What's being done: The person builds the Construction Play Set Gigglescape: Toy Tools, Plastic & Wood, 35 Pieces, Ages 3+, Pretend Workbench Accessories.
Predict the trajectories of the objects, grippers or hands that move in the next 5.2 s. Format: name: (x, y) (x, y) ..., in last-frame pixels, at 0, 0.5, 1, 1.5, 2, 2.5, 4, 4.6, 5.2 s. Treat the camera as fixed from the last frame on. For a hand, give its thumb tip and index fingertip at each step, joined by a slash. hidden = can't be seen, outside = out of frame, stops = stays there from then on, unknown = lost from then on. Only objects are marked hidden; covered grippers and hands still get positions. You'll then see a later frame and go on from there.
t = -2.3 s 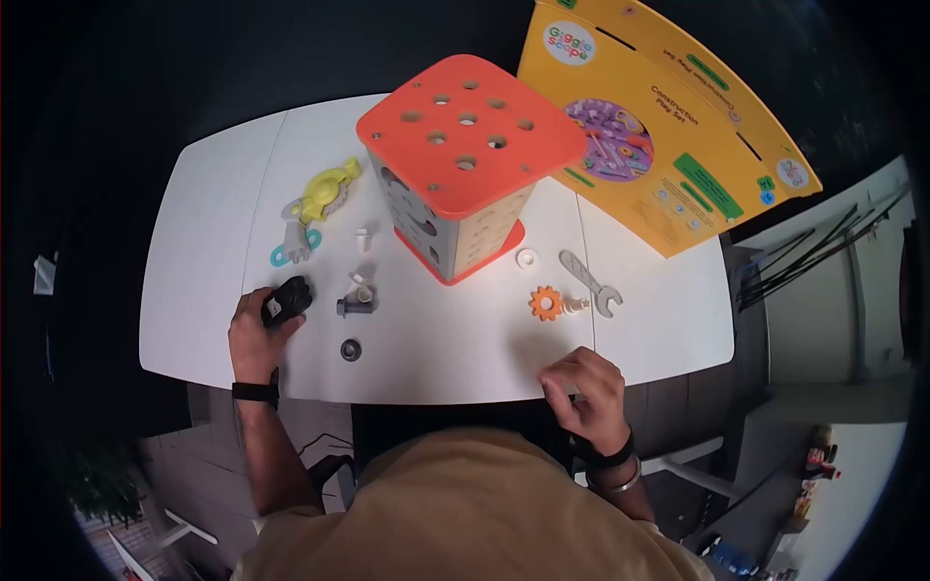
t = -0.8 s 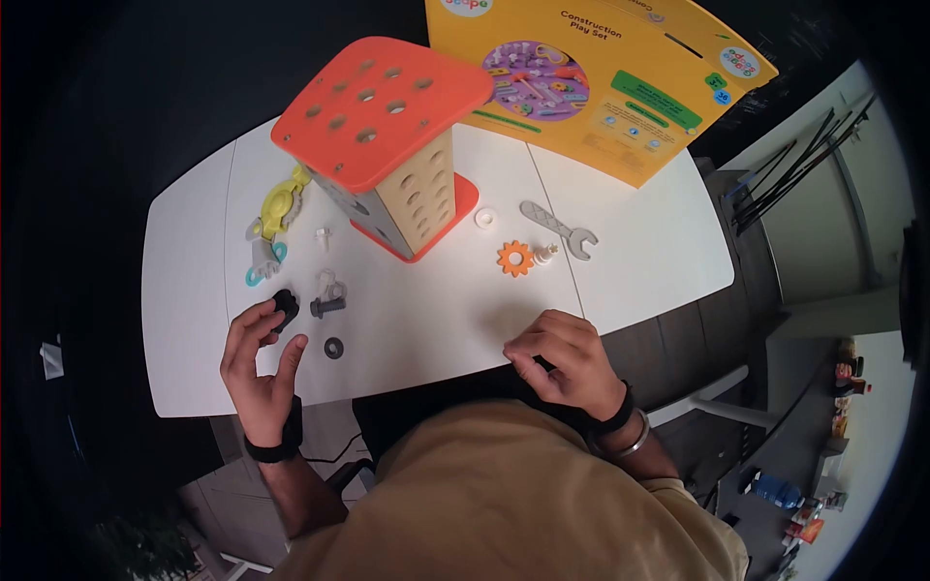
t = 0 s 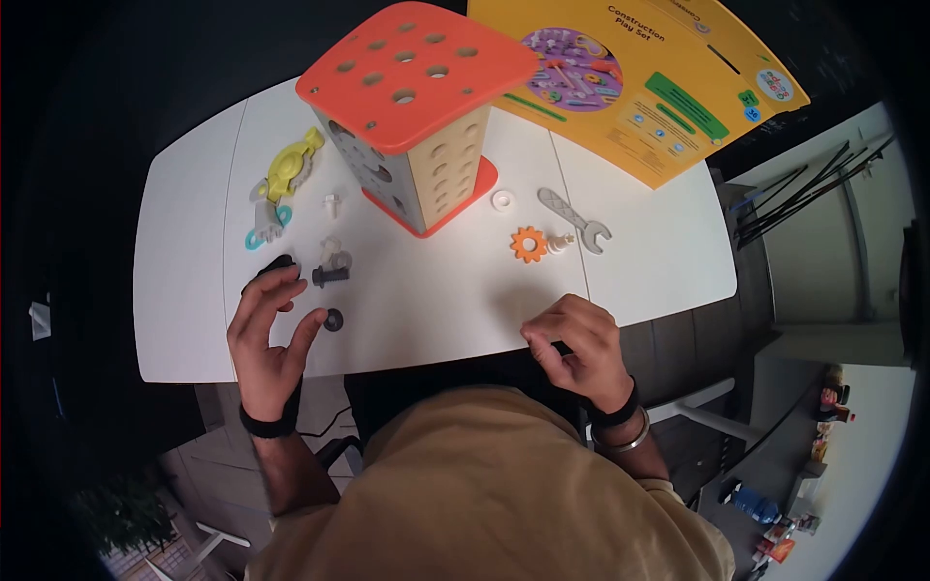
orange toy gear: (527, 244) (527, 244) (527, 244) (527, 244) (527, 244) (527, 244) (482, 283) (428, 340) (406, 325)
white plastic toy bolt: (559, 243) (559, 243) (559, 243) (559, 243) (559, 243) (559, 243) hidden (481, 329) (476, 324)
left hand: (318, 313)/(302, 282) (325, 321)/(305, 289) (333, 327)/(314, 295) (333, 330)/(315, 299) (331, 330)/(314, 301) (344, 337)/(327, 308) (427, 353)/(420, 306) (408, 345)/(423, 329) (423, 329)/(410, 319)
right hand: (530, 333)/(533, 332) (562, 282)/(568, 264) (558, 276)/(563, 247) (549, 284)/(550, 252) (549, 285)/(552, 247) (561, 271)/(556, 225) (506, 298)/(489, 286) (481, 339)/(473, 334) (490, 342)/(474, 311)

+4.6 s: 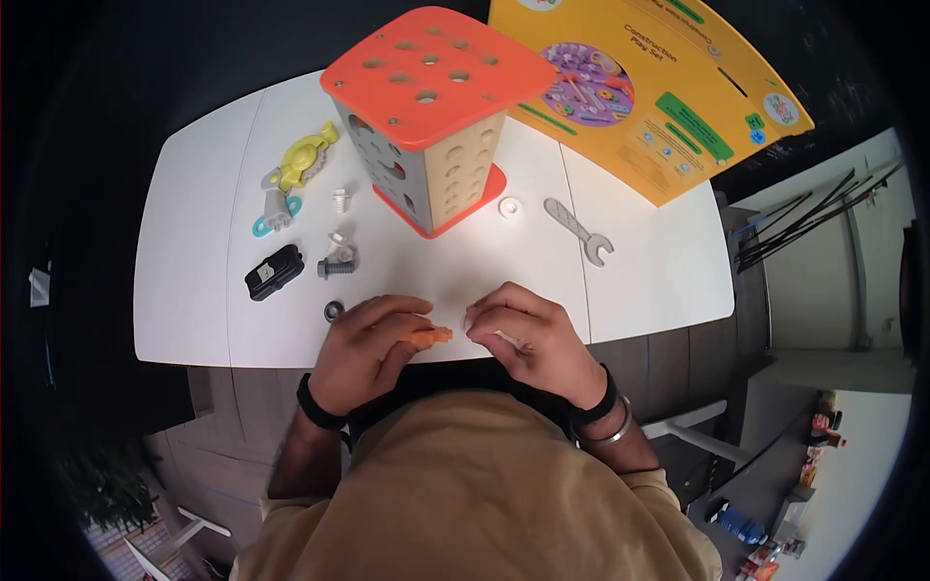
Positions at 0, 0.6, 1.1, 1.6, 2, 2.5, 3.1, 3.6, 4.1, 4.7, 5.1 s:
orange toy gear: (429, 337) (410, 320) (430, 315) (451, 328) (461, 337) (478, 341) (469, 351) (468, 361) stops
white plastic toy bolt: (482, 328) (477, 323) (463, 337) (464, 339) (471, 342) (468, 340) (463, 341) (471, 352) stops
left hand: (409, 340)/(425, 325) (426, 325)/(413, 314) (442, 335)/(435, 304) (450, 353)/(443, 304) (458, 362)/(459, 308) (442, 358)/(480, 325) (462, 366)/(455, 339) (470, 372)/(462, 332) (460, 352)/(456, 333) (424, 308)/(414, 268) (405, 253)/(375, 199)
right hand: (481, 339)/(474, 333) (490, 342)/(477, 310) (468, 378)/(465, 333) (465, 376)/(470, 331) (467, 368)/(477, 314) (462, 381)/(479, 333) (468, 381)/(470, 341) (472, 390)/(466, 353) (474, 390)/(467, 356) (472, 394)/(465, 360) (469, 396)/(462, 361)

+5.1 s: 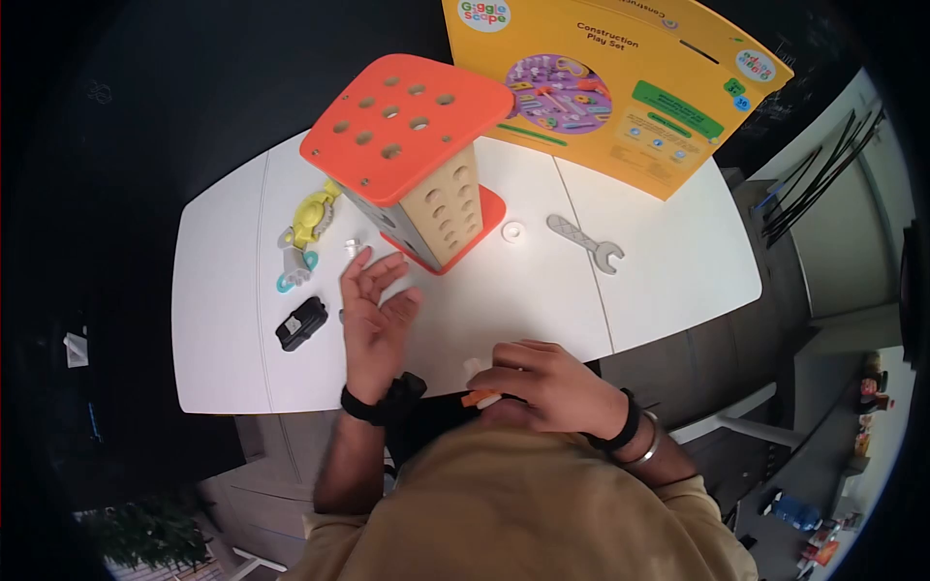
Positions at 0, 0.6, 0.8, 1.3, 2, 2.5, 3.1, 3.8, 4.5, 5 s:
orange toy gear: (478, 395) (476, 393) (477, 390) (467, 327) (454, 301) (446, 297) (431, 295) (427, 289) (429, 290) (412, 296)
white plastic toy bolt: (478, 378) (474, 376) (473, 372) (464, 315) (452, 290) (449, 289) (441, 297) (436, 293) (435, 292) (429, 296)
wooden toy workbench with red-orange ends: (408, 160) (408, 160) (411, 161) (414, 179) (412, 192) stops
left hand: (409, 294)/(375, 248) (426, 277)/(391, 233) (440, 281)/(391, 234) (439, 305)/(397, 276) (453, 324)/(421, 308) (447, 326)/(431, 303) (458, 326)/(427, 302) (451, 313)/(413, 302) (443, 308)/(399, 308) (398, 310)/(371, 303)
right hand: (485, 422)/(472, 390) (488, 419)/(473, 387) (491, 411)/(477, 386) (475, 349)/(475, 316) (461, 318)/(464, 285) (448, 319)/(455, 220) (439, 305)/(438, 229) (436, 296)/(443, 227) (432, 294)/(448, 234) (444, 302)/(456, 237)

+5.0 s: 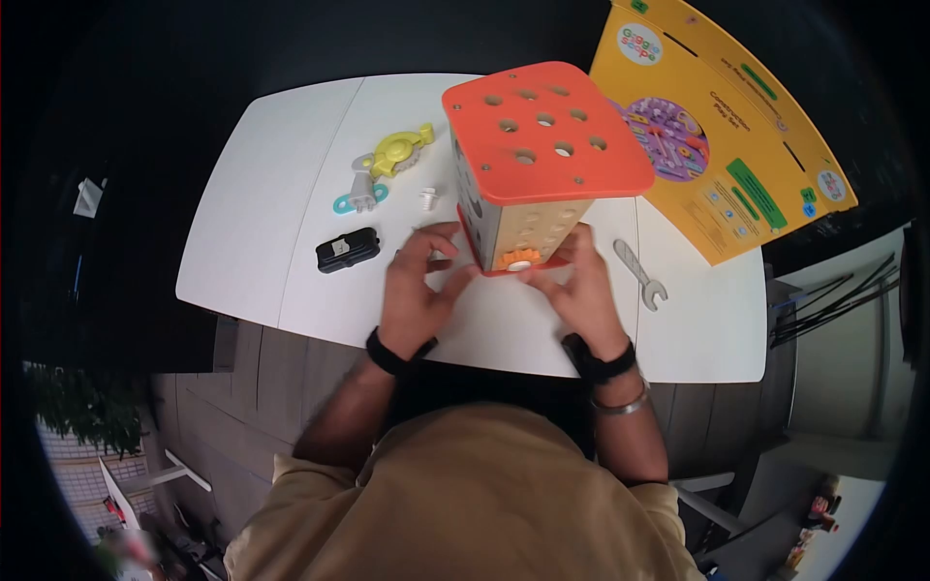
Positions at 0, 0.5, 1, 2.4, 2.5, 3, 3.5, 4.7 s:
gray plastic toy bolt: (414, 258) (410, 259) (423, 257) (535, 255) (533, 253) (527, 243) (525, 236) (525, 234)
left hand: (470, 269)/(450, 252) (401, 272)/(397, 248) (412, 272)/(412, 242) (476, 324)/(473, 295) (468, 319)/(465, 291) (457, 311)/(452, 285) (428, 290)/(428, 275) (401, 306)/(406, 281)
right hand: (517, 277)/(549, 224) (621, 304)/(645, 283) (596, 320)/(610, 312) (537, 283)/(536, 246) (534, 280)/(538, 243) (527, 260)/(555, 234) (530, 250)/(554, 257) (505, 304)/(537, 315)

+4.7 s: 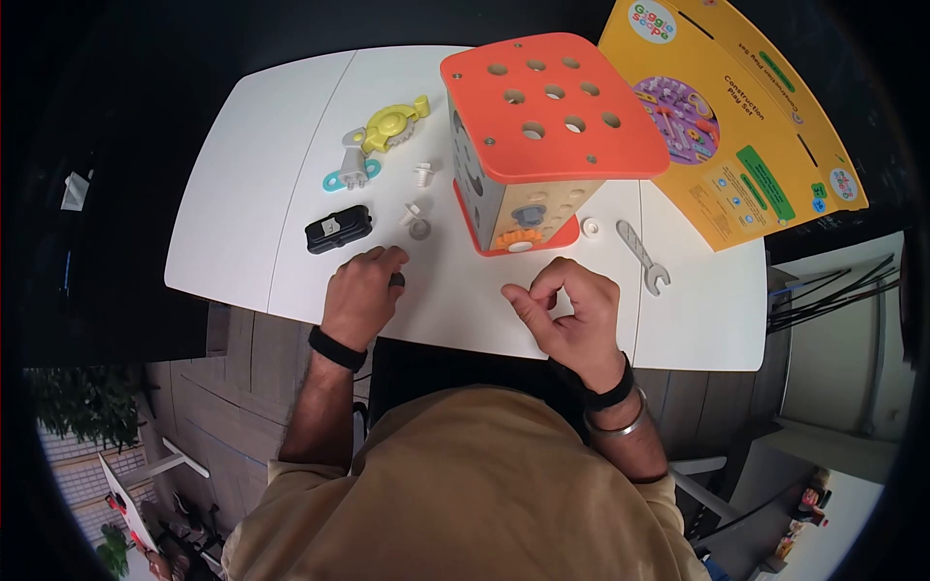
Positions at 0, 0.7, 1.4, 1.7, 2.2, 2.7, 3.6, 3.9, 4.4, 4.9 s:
wooden toy workbench with red-orange ends: (541, 142) (541, 142) (541, 142) (541, 142) (479, 155) (462, 166) (462, 153) (472, 160) (475, 156) (483, 176)
gray plastic toy bolt: (529, 215) (529, 215) (529, 215) (529, 215) (437, 230) (423, 222) (398, 210) (401, 207) (398, 206) (385, 209)
gray plastic toy nut: (395, 280) (472, 287) (593, 223) (581, 209) (499, 244) hidden hidden hidden hidden hidden
left hand: (395, 288)/(399, 262) (465, 301)/(472, 250) (488, 305)/(494, 266) (492, 314)/(499, 266) (432, 265)/(420, 224) (402, 225)/(386, 213) (400, 214)/(387, 200) (396, 214)/(389, 199) (397, 218)/(385, 201) (386, 223)/(376, 203)
right hand: (507, 289)/(541, 301) (494, 313)/(484, 283) (587, 228)/(595, 216) (573, 215)/(579, 203) (489, 256)/(500, 236) (463, 257)/(460, 237) (423, 232)/(433, 189) (515, 235)/(522, 225) (552, 166)/(554, 164) (495, 181)/(481, 173)

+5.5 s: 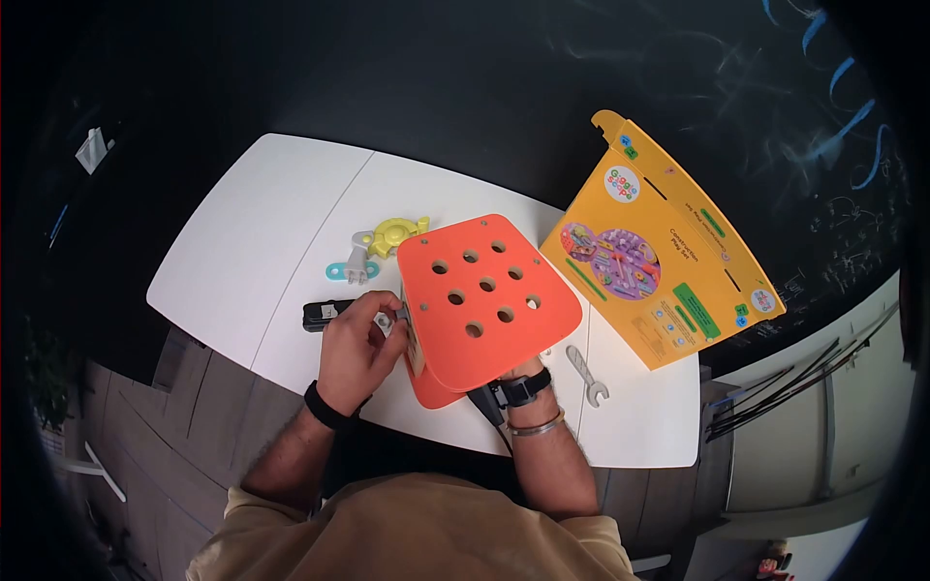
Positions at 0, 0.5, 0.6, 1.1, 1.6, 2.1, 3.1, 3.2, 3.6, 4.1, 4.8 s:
wooden toy workbench with red-orange ends: (481, 308) (486, 311) (489, 311) (506, 281) (503, 282) (501, 283) (490, 283) stops
gray plastic toy bolt: (403, 312) (407, 313) (408, 312) (438, 277) hidden hidden hidden hidden hidden hidden hidden
left hand: (400, 327)/(396, 307) (406, 328)/(401, 308) (408, 327)/(402, 307) (440, 288)/(436, 271) (454, 287)/(452, 268) (466, 312)/(467, 268) (460, 307)/(454, 276) stops
right hand: (466, 292)/(457, 286) (466, 294)/(457, 288) (466, 292)/(457, 286) (485, 274)/(477, 269) (486, 275)/(478, 270) (490, 273)/(482, 268) (505, 287)/(498, 280) stops

